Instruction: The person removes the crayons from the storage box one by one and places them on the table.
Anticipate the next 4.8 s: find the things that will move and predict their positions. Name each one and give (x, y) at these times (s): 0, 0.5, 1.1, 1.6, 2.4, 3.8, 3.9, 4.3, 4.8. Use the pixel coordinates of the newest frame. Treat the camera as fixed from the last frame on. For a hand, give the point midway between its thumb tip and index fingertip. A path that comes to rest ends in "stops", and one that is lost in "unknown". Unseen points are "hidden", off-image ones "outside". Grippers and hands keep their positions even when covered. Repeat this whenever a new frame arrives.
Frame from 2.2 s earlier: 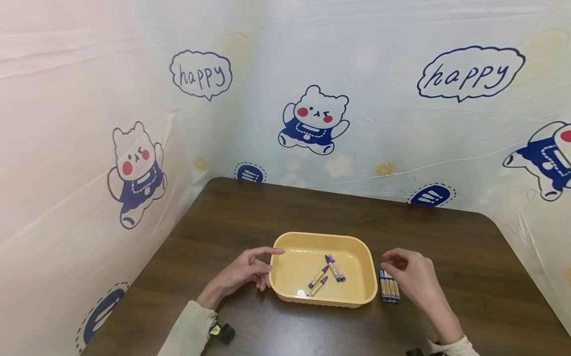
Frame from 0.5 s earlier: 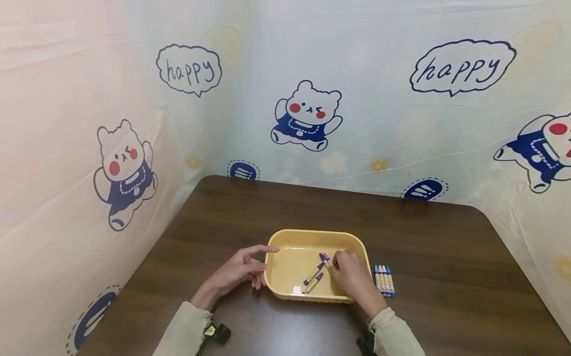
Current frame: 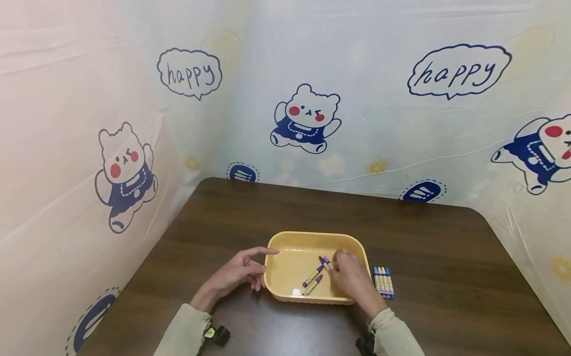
light purple crayon: (330, 264) (330, 262) (333, 256) (334, 246) (349, 258) (397, 280) (397, 280) (393, 281) (391, 281)
right hand: (323, 269) (323, 268) (324, 257) (325, 247) (341, 259) (388, 279) stops

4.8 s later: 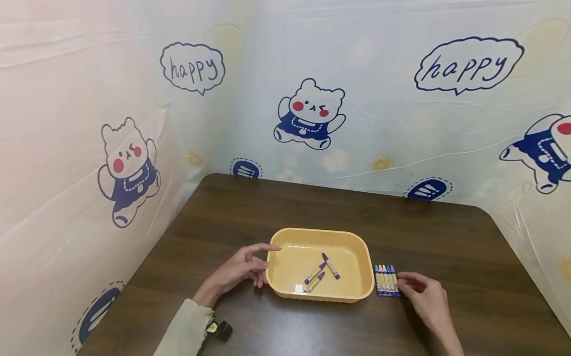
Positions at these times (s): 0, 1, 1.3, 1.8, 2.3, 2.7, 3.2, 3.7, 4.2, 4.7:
right hand: (390, 280) (384, 270) (366, 259) (336, 250) (324, 261) (323, 271) (326, 274) (327, 267) stops

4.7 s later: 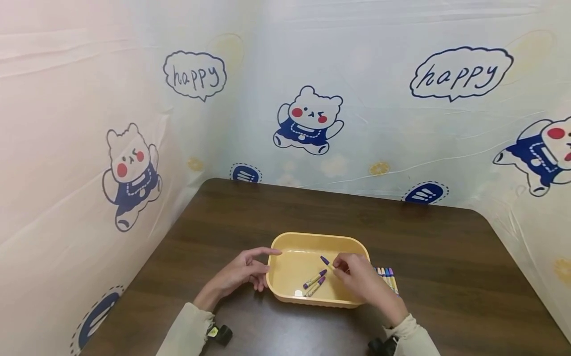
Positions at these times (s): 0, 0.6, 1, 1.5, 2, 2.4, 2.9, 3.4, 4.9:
dark indigo crayon: (331, 267) (357, 262) (389, 265) (404, 277) (400, 283) stops
right hand: (325, 271) (349, 264) (382, 266) (397, 279) (393, 285) (392, 285) (391, 286) (391, 276) (306, 276)

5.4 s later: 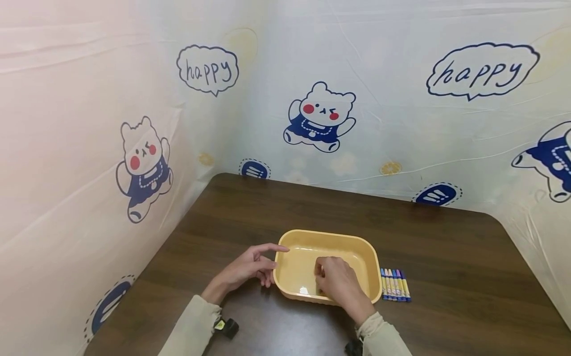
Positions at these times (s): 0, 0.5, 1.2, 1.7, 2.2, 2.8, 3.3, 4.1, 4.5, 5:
dark purple crayon: (316, 277) (315, 274) (318, 266) (320, 262) (332, 257) (382, 259) (411, 273) (410, 285) stops
right hand: (310, 277) (308, 277) (310, 269) (312, 265) (320, 260) (372, 258) (402, 267) (403, 279) stops

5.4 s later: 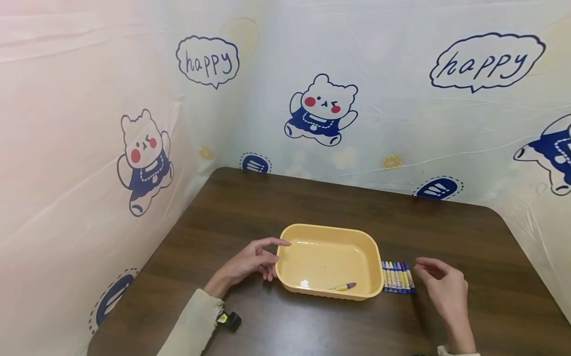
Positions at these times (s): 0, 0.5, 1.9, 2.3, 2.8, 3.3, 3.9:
mauve purple crayon: (344, 287) (344, 287) (329, 277) (332, 259) (337, 247) (364, 255) hidden
right hand: (406, 262) (357, 262) (321, 278) (323, 262) (329, 247) (357, 254) unknown

